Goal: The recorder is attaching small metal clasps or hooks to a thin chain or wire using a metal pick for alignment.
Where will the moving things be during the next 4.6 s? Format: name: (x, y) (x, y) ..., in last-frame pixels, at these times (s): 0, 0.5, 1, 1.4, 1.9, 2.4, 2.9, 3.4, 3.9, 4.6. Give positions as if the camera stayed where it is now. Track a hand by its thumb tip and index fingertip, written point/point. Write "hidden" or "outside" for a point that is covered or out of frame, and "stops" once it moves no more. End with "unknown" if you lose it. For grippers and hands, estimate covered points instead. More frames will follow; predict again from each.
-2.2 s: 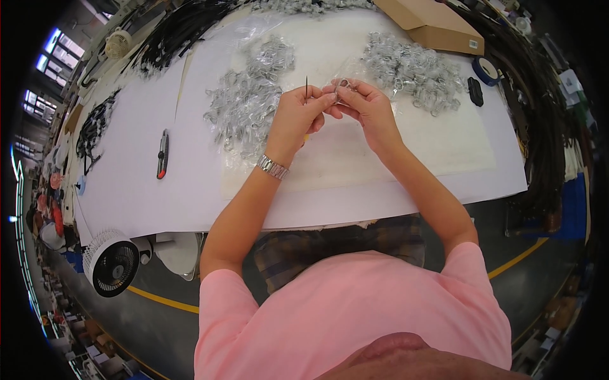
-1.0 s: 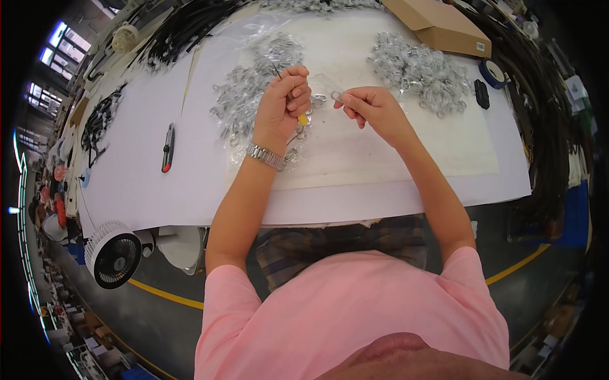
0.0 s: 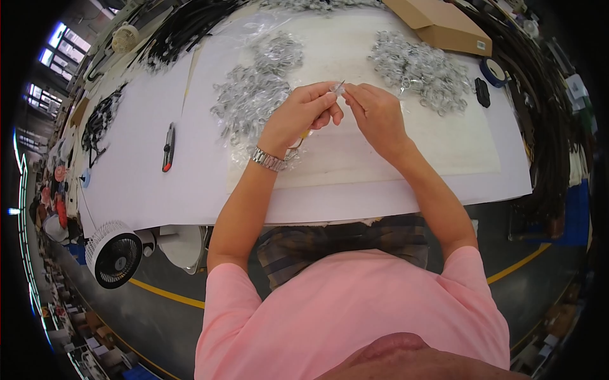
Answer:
thin metal pick with yellow band: (318, 114) (318, 117) (294, 71) (291, 74) (313, 90) (305, 98) (294, 76) (308, 89) (320, 96) (328, 100)
silver snap clasp with clear wrapper: hidden hidden (316, 96) (320, 96) (332, 90) (329, 88) (335, 83) (338, 86) (347, 85) (342, 87)
left hand: (334, 92)/(347, 88) (338, 96)/(350, 94) (305, 72)/(314, 70) (299, 70)/(308, 70) (332, 96)/(329, 90) (321, 77)/(322, 89) (315, 71)/(310, 75) (332, 82)/(330, 88) (345, 95)/(349, 98) (349, 93)/(353, 101)
right hand: (347, 95)/(348, 89) (348, 95)/(351, 91) (388, 68)/(391, 54) (331, 99)/(333, 93) (339, 89)/(338, 90) (346, 78)/(344, 79) (352, 80)/(349, 82) (351, 74)/(350, 82) (360, 63)/(358, 70) (357, 73)/(343, 74)

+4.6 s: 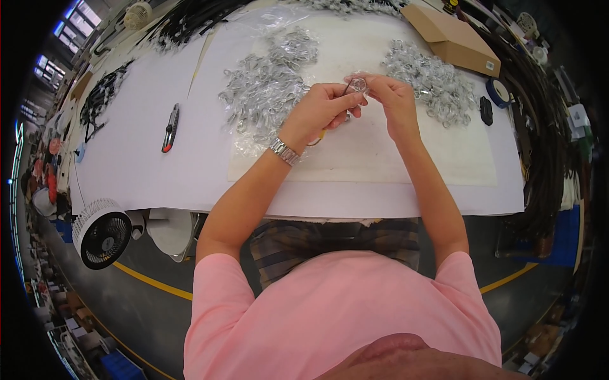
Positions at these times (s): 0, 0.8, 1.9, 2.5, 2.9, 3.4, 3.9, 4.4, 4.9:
thin metal pick with yellow band: (340, 99) (332, 93) (323, 92) (325, 87) (316, 84) (310, 79) (315, 108) (323, 105) (318, 75)
silver snap clasp with clear wrapper: (357, 87) (351, 86) (354, 86) (355, 84) (349, 97) (345, 90) (351, 88) (348, 88) (383, 73)
left hand: (361, 95)/(364, 103) (356, 93)/(354, 99) (346, 88)/(344, 78) (345, 80)/(349, 79) (345, 82)/(343, 86) (332, 80)/(335, 81) (336, 86)/(350, 82) (344, 94)/(356, 96) (330, 80)/(337, 82)
right hand: (371, 76)/(357, 76) (370, 76)/(356, 79) (371, 79)/(356, 78) (362, 77)/(348, 81) (350, 86)/(341, 100) (350, 92)/(341, 101) (358, 94)/(354, 90) (357, 99)/(355, 94) (383, 83)/(384, 70)

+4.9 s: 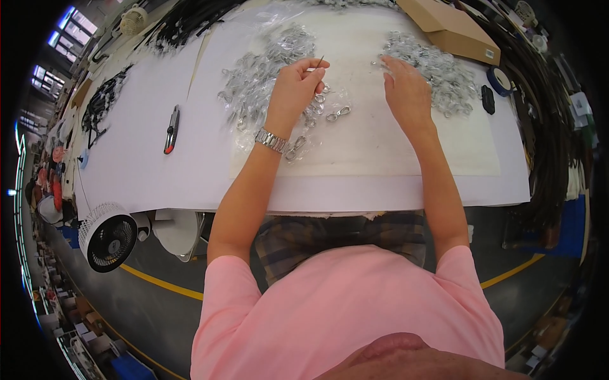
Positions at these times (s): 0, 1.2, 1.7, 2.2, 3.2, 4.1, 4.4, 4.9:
thin metal pick with yellow band: (315, 70) (319, 78) (331, 86) (334, 88) (338, 95) (323, 84) (335, 94) (314, 77)
silver snap clasp with clear wrapper: (338, 114) (348, 86) (351, 92) (351, 104) (361, 91) (356, 80) (360, 82) (362, 84)
left hand: (327, 74)/(335, 76) (339, 76)/(334, 89) (345, 83)/(336, 93) (349, 88)/(346, 93) (360, 95)/(357, 101) (347, 80)/(348, 82) (358, 90)/(353, 97) (337, 73)/(340, 82)
right hand: (381, 75)/(381, 62) (362, 97)/(359, 104) (358, 91)/(349, 99) (352, 97)/(348, 109) (376, 69)/(358, 74) (376, 70)/(362, 75) (374, 72)/(358, 73) (368, 73)/(356, 77)

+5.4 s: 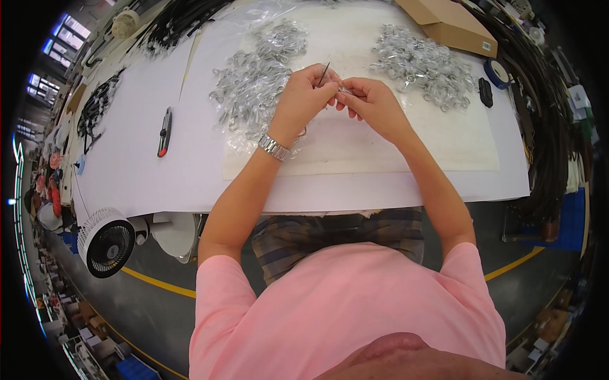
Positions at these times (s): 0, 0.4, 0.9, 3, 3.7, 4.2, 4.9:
thin metal pick with yellow band: (320, 83) (304, 72) (311, 107) (325, 91) (330, 92) (329, 92) (328, 85)
left hand: (339, 84)/(339, 83) (307, 63)/(316, 64) (341, 90)/(352, 84) (343, 92)/(341, 99) (350, 89)/(351, 102) (349, 92)/(352, 100) (347, 82)/(350, 88)
right hand: (340, 90)/(336, 98) (346, 87)/(342, 98) (350, 85)/(347, 97) (351, 72)/(349, 74) (351, 70)/(333, 78) (373, 57)/(350, 54) (361, 66)/(345, 64)

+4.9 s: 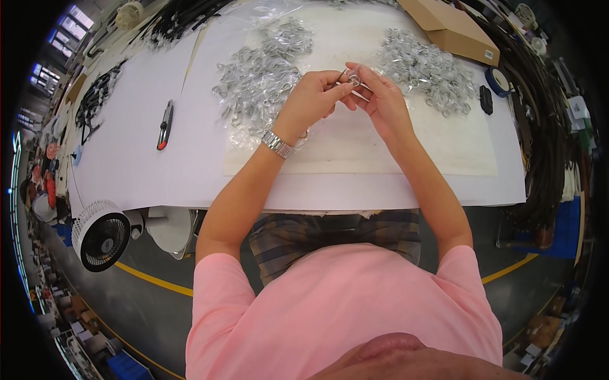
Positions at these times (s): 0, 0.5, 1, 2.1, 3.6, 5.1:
thin metal pick with yellow band: (333, 85) (329, 85) (320, 75) (316, 82) (308, 78) (318, 101)
silver snap clasp with clear wrapper: (353, 81) (350, 77) (337, 66) (343, 76) (342, 96) (347, 80)
left hand: (352, 83)/(355, 89) (347, 83)/(351, 67) (336, 68)/(342, 71) (339, 73)/(339, 74) (337, 77)/(336, 80) (343, 84)/(354, 83)
right hand: (366, 68)/(350, 65) (362, 68)/(355, 69) (376, 65)/(363, 68) (367, 69)/(357, 73) (341, 82)/(333, 95) (356, 88)/(354, 88)

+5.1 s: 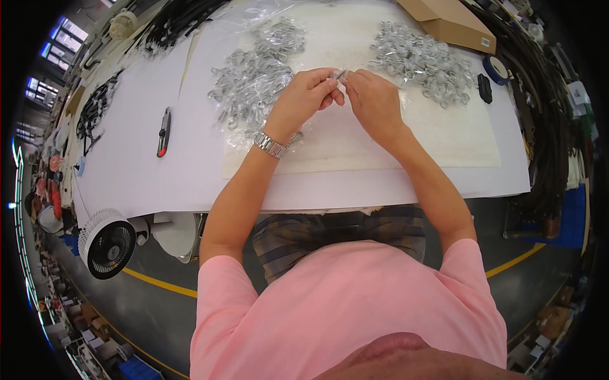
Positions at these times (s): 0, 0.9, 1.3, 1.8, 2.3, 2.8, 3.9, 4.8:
thin metal pick with yellow band: (314, 99) (282, 64) (285, 62) (293, 70) (313, 76) (311, 80) (318, 83) (308, 73)
silver snap clasp with clear wrapper: hidden (306, 87) (319, 91) (321, 81) (333, 82) (337, 83) (340, 78) (332, 69)
left hand: (337, 81)/(349, 79) (289, 53)/(300, 51) (292, 53)/(301, 52) (310, 66)/(312, 63) (330, 75)/(325, 76) (336, 75)/(332, 85) (344, 82)/(343, 89) (327, 64)/(330, 65)
right hand: (351, 84)/(349, 84) (316, 91)/(314, 85) (329, 75)/(329, 76) (329, 87)/(333, 87) (336, 71)/(334, 77) (341, 65)/(342, 69) (357, 60)/(344, 66) (358, 60)/(346, 65)

